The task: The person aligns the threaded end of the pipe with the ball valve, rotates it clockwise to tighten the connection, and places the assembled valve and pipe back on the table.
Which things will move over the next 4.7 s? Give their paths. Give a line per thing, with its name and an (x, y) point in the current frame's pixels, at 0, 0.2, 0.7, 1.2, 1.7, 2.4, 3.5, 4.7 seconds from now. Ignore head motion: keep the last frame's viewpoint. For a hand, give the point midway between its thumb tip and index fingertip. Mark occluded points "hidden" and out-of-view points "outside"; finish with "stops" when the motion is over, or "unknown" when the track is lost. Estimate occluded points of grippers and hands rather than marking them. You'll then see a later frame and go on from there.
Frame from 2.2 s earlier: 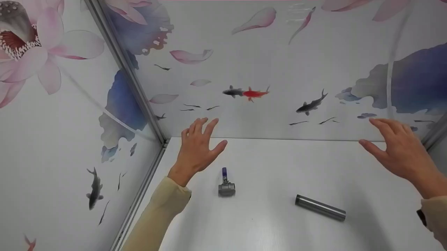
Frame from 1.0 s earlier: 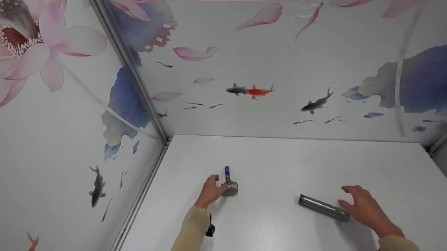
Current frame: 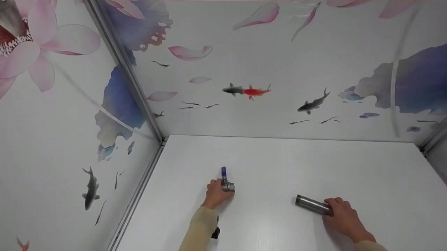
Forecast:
metal ball valve with blue handle: (227, 186) (227, 186) (227, 186) (227, 186) (227, 186) (225, 185) (234, 178) (250, 183)
threaded steel pipe: (320, 208) (320, 208) (320, 208) (320, 207) (320, 208) (324, 203) (308, 194) (292, 191)
left hand: (231, 187) (232, 187) (232, 188) (232, 187) (232, 188) (232, 185) (244, 179) (259, 185)
right hand: (327, 209) (326, 209) (325, 209) (326, 210) (326, 210) (330, 207) (314, 196) (297, 192)

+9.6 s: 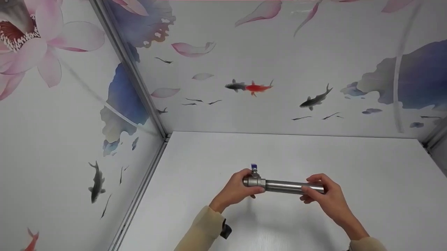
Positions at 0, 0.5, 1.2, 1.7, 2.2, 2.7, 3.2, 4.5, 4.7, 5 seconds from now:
left hand: (264, 184) (263, 183) (262, 182) (262, 183) (263, 182) (264, 183) (263, 179) (263, 176) stops

